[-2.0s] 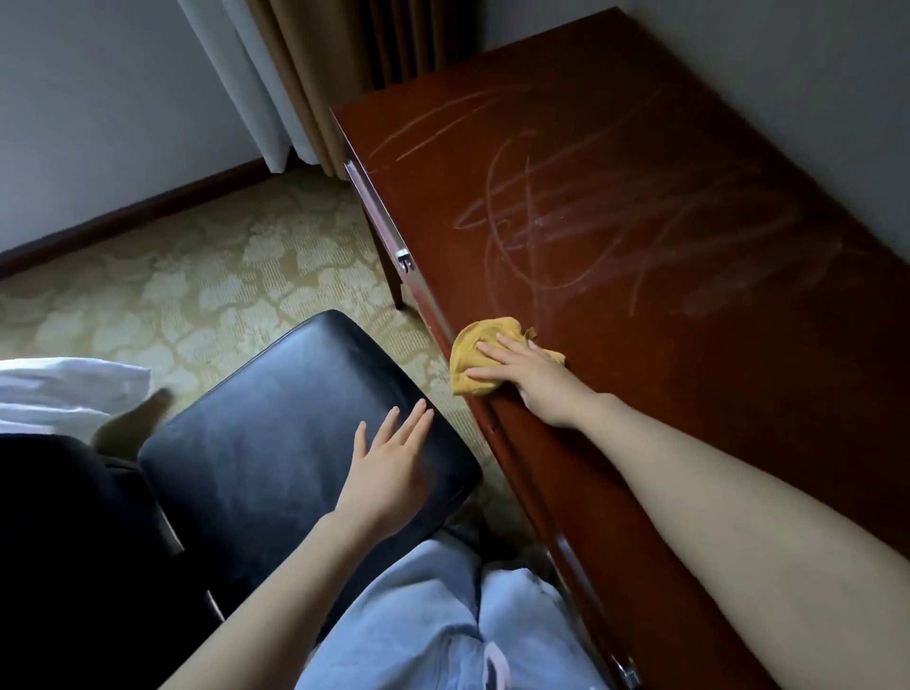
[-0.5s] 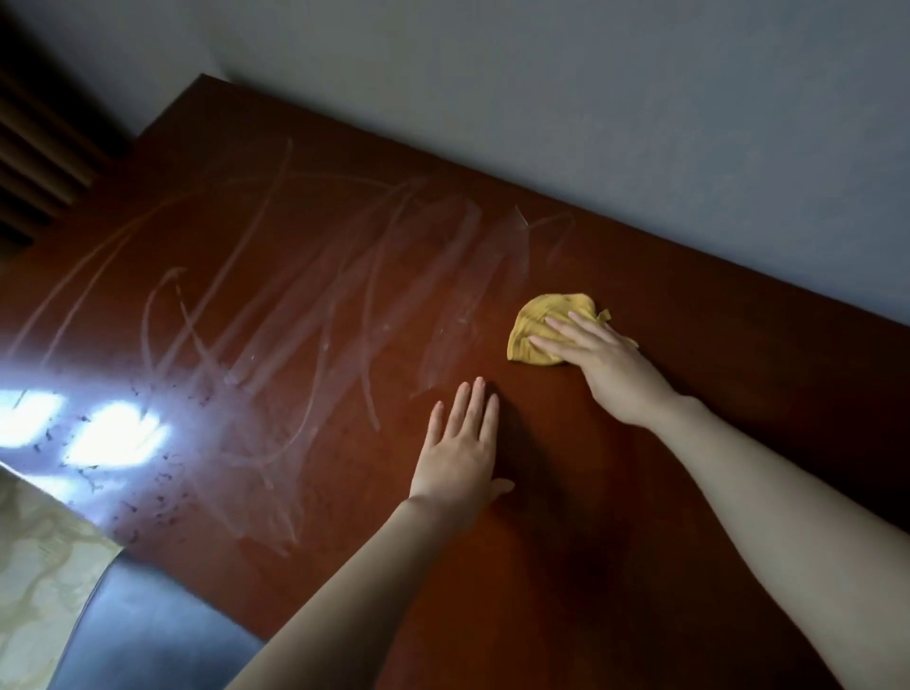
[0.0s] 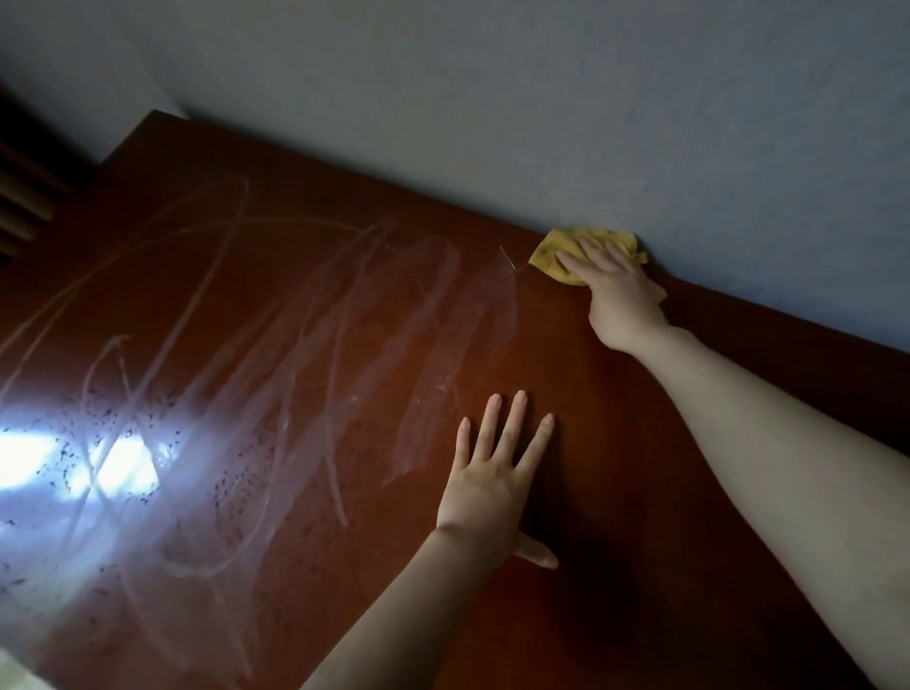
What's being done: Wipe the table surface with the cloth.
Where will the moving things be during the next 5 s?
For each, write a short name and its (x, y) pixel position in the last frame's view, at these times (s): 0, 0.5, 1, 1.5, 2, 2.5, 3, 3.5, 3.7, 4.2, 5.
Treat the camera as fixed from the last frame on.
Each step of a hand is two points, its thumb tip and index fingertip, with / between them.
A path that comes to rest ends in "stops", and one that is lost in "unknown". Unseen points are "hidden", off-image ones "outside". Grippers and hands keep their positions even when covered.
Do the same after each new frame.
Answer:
yellow cloth: (587, 256) (556, 350) (575, 294) (502, 273) (551, 392) (584, 273) (467, 297) (426, 468) (473, 502) (530, 329) (405, 549)
left hand: (552, 553)/(550, 407) (546, 573)/(562, 435) (478, 589)/(503, 446) (480, 585)/(507, 441) (481, 586)/(510, 441) (482, 583)/(509, 442) (476, 576)/(486, 450) (412, 667)/(387, 519) (411, 672)/(389, 519) (418, 684)/(386, 525) outside
right hand: (604, 286)/(565, 242) (573, 390)/(518, 341) (616, 332)/(554, 285) (504, 300)/(468, 266) (600, 425)/(521, 406) (617, 303)/(562, 268) (463, 333)/(428, 291) (455, 504)/(382, 476) (526, 524)/(435, 519) (570, 356)/(503, 329) (425, 589)/(358, 542)

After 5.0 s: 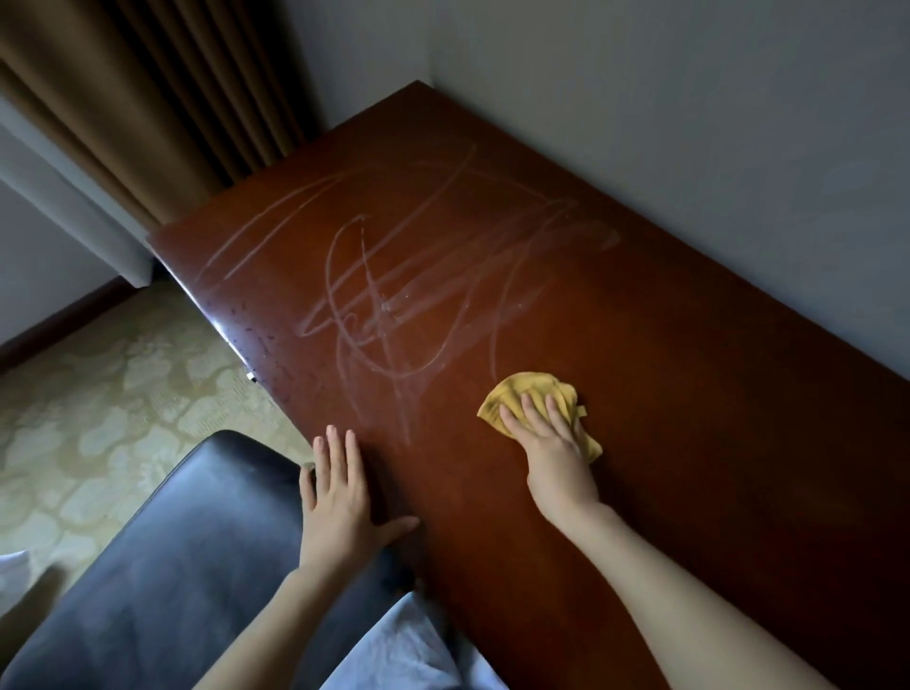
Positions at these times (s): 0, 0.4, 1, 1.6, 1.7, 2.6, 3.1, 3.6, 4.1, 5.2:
yellow cloth: (536, 410) (504, 530) (393, 446) (402, 466) (441, 494) (452, 369) (416, 481) (430, 539) (441, 525) (503, 383)
left hand: (422, 512)/(344, 427) (398, 539)/(325, 443) (323, 524)/(327, 443) (318, 529)/(325, 449) (312, 524)/(330, 448) (302, 527)/(327, 443) (321, 510)/(332, 440) (407, 498)/(420, 511) (420, 471)/(448, 463) (416, 495)/(317, 411)
right hand: (540, 443)/(505, 393) (544, 567)/(469, 543) (428, 470)/(358, 450) (422, 493)/(370, 471) (469, 536)/(409, 513) (461, 395)/(427, 351) (446, 516)/(385, 477) (426, 529)/(410, 507) (454, 524)/(455, 492) (502, 421)/(483, 385)

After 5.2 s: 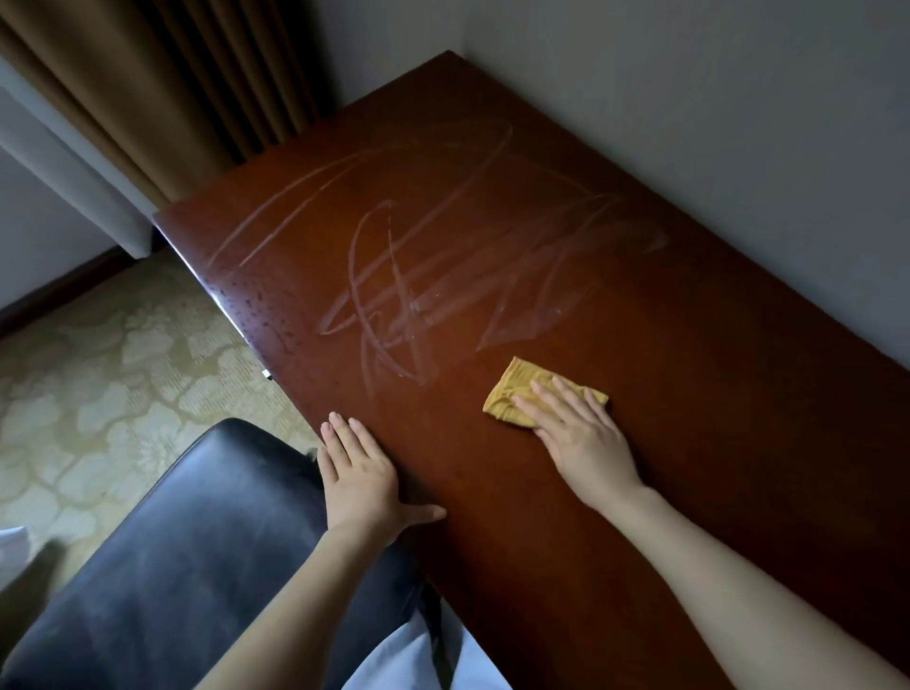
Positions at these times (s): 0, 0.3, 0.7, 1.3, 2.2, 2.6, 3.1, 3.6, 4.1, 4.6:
yellow cloth: (540, 396) (546, 308) (424, 361) (461, 471) (381, 399) (497, 445) (650, 306) (684, 238) (600, 342) (686, 259)
left hand: (446, 511)/(342, 418) (449, 508)/(344, 418) (430, 512)/(348, 414) (345, 506)/(326, 423) (324, 445)/(305, 378) (444, 405)/(444, 336) (554, 407)/(533, 306) (558, 421)/(531, 304) stops
right hand: (538, 435)/(519, 397) (533, 326)/(524, 298) (422, 384)/(395, 347) (493, 496)/(439, 480) (407, 427)/(342, 394) (523, 472)/(471, 440) (678, 337)/(633, 292) (669, 258)/(655, 221) (611, 369)/(569, 334) (702, 284)/(665, 247)

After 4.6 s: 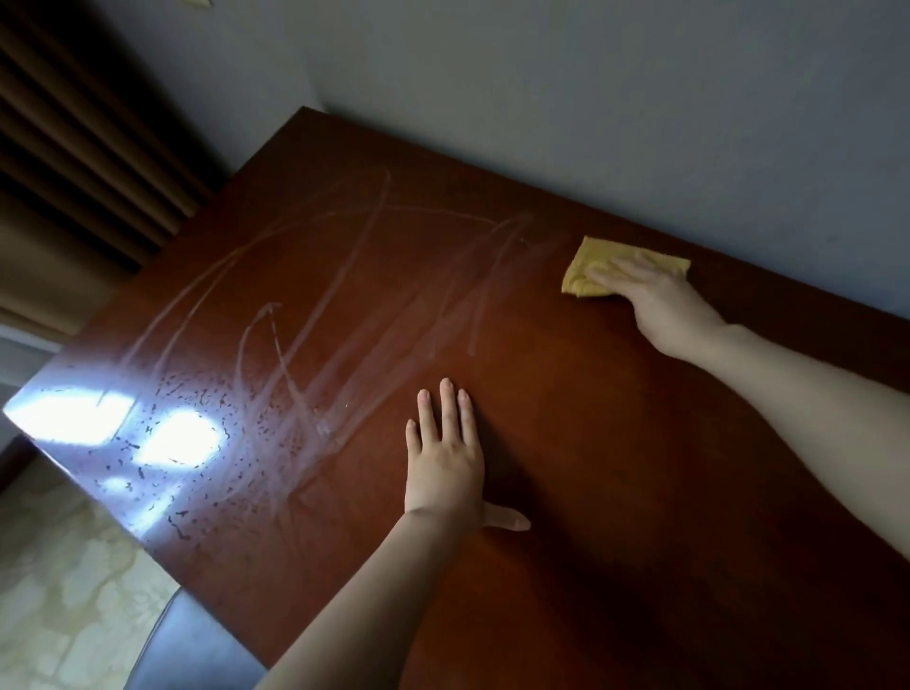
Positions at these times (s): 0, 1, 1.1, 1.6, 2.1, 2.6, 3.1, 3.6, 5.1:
yellow cloth: (621, 270) (621, 336) (634, 304) (556, 208) (536, 352) (652, 335) (645, 258) (598, 457) (518, 356)
left hand: (526, 521)/(459, 385) (524, 525)/(457, 385) (525, 524)/(456, 385) (526, 523)/(456, 386) (523, 523)/(454, 385) (524, 524)/(455, 384) (525, 522)/(456, 383) (526, 516)/(457, 398) (402, 359)/(414, 355)
right hand: (649, 294)/(593, 262) (652, 361)/(586, 325) (665, 329)/(604, 294) (527, 230)/(522, 201) (513, 396)/(492, 358) (671, 370)/(616, 322) (641, 288)/(611, 244) (603, 493)/(553, 440) (507, 386)/(491, 340)

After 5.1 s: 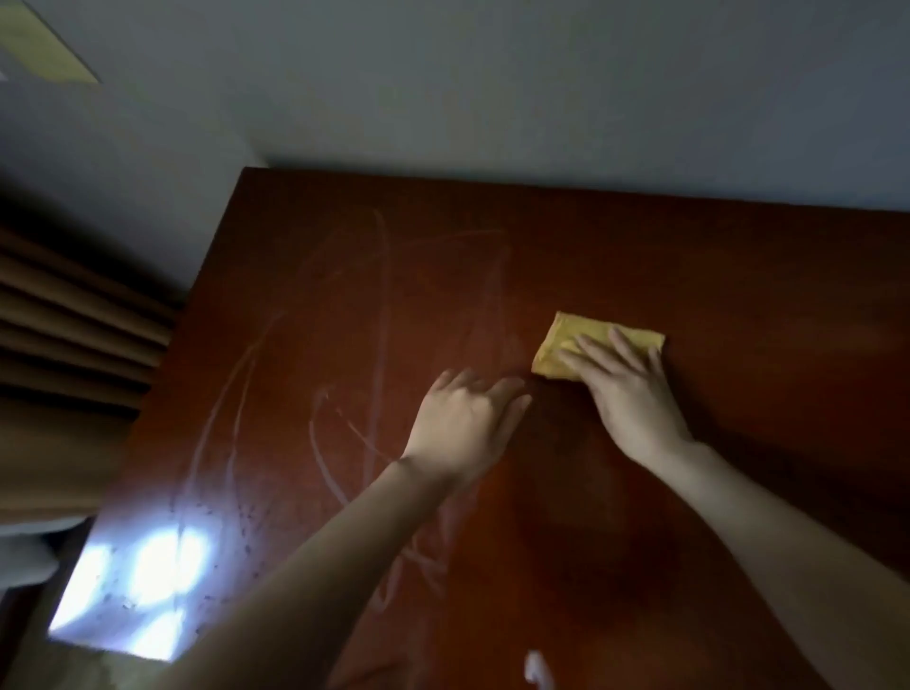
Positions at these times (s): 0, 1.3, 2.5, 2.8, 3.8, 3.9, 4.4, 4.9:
yellow cloth: (596, 350) (622, 347) (512, 293) (516, 212) (507, 462) (490, 511) (467, 631) (532, 501)
left hand: (524, 395)/(515, 385) (428, 406)/(409, 357) (424, 324)/(423, 278) (425, 316)/(424, 275) (373, 451)/(398, 396) (349, 483)/(378, 422) (336, 529)/(372, 458) (311, 577)/(384, 449)
right hand: (595, 381)/(562, 344) (633, 372)/(595, 323) (511, 316)/(480, 277) (510, 224)/(484, 198) (485, 486)/(483, 424) (464, 529)/(470, 467) outside/(436, 615) (502, 497)/(513, 453)

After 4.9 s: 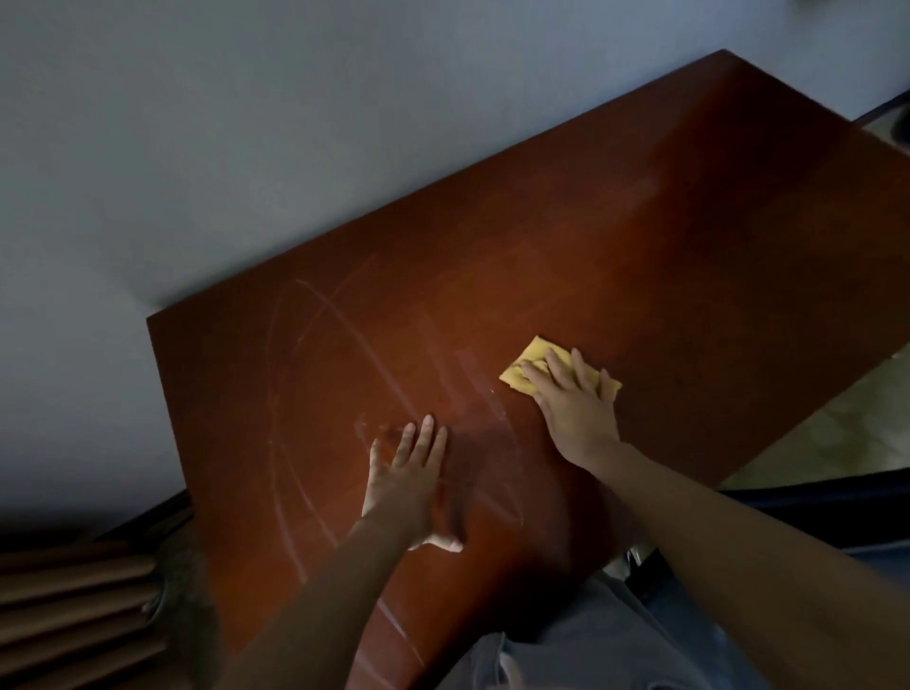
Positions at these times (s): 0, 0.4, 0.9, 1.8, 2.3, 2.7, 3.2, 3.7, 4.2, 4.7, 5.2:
yellow cloth: (557, 376) (520, 452) (635, 456) (525, 505) (573, 419) (509, 340) (523, 508) (651, 435) (577, 523) (519, 459) (435, 307)
left hand: (461, 548)/(440, 420) (456, 542)/(439, 419) (458, 545)/(432, 421) (443, 547)/(367, 447) (445, 539)/(372, 441) (447, 543)/(372, 444) (444, 540)/(371, 443) (444, 540)/(372, 444) (445, 542)/(373, 446) (446, 539)/(371, 443) (426, 543)/(370, 439)
right hand: (538, 390)/(522, 360) (513, 482)/(488, 456) (629, 482)/(611, 449) (538, 539)/(496, 519) (592, 452)/(555, 417) (508, 352)/(478, 329) (528, 539)/(491, 524) (669, 467)/(632, 431) (596, 559)/(550, 527) (537, 465)/(496, 472) (447, 312)/(409, 307)

